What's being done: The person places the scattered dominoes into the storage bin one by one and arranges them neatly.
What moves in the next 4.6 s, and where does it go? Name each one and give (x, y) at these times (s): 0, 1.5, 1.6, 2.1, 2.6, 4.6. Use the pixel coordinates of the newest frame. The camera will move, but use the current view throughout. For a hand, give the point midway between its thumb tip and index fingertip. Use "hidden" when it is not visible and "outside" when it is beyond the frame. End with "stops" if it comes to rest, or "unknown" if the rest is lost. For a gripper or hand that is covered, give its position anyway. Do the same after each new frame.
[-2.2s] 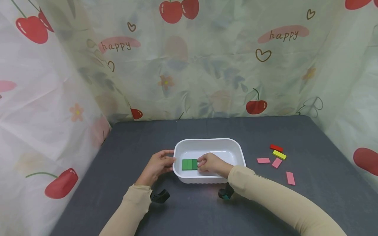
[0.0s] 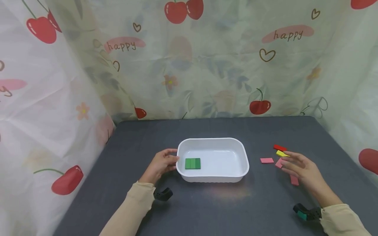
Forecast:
yellow domino: (282, 154) (283, 155) (283, 155) (286, 156) (290, 157) (291, 151)
right hand: (279, 155) (279, 154) (280, 154) (285, 156) (290, 157) (288, 151)

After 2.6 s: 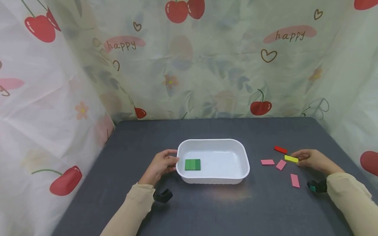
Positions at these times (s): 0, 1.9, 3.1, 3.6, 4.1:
yellow domino: (291, 159) (292, 153) (220, 153) (214, 160) (213, 163)
right hand: (290, 158) (289, 153) (220, 152) (214, 160) (214, 163)

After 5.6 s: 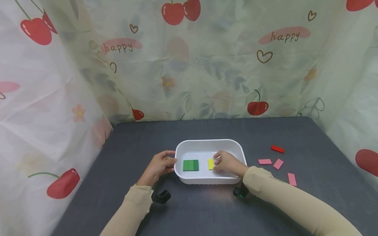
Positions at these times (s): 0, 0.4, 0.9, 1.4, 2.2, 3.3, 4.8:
yellow domino: (211, 165) (209, 164) (204, 165) (202, 165) stops
right hand: (213, 163) (211, 164) (206, 164) (204, 164) (204, 163) (203, 162) (234, 133)

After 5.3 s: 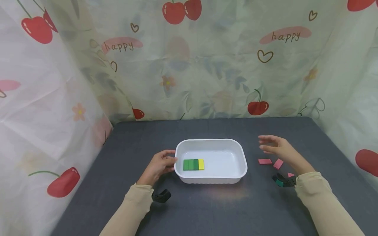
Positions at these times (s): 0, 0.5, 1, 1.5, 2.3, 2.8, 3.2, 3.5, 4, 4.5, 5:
pink domino: (265, 161) (265, 161) (265, 161) (265, 161) (263, 160) (261, 159) (258, 159) (259, 159) (259, 161) (258, 160) (257, 153)
right hand: (256, 141) (261, 156) (262, 159) (262, 160) (259, 160) (258, 159) (256, 159) (255, 158) (255, 160) (256, 159) (254, 152)

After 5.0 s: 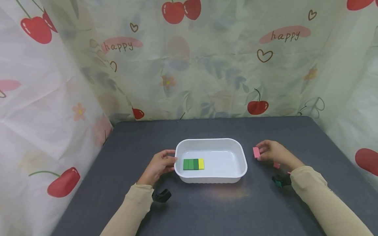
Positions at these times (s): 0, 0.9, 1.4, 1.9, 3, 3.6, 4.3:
pink domino: (256, 152) (218, 150) (210, 160) (211, 163) stops
right hand: (254, 152) (218, 148) (210, 159) (211, 162) (212, 162) (213, 162) (210, 163)

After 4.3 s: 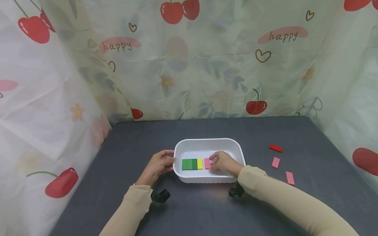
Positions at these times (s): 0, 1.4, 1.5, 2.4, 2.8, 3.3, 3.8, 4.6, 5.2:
pink domino: (276, 163) (276, 163) (276, 163) (276, 163) (276, 163) (276, 163) (275, 162) (248, 142) (218, 153)
right hand: (209, 163) (207, 163) (208, 162) (264, 131) (273, 149) (272, 162) (272, 162) (245, 142) (217, 151)

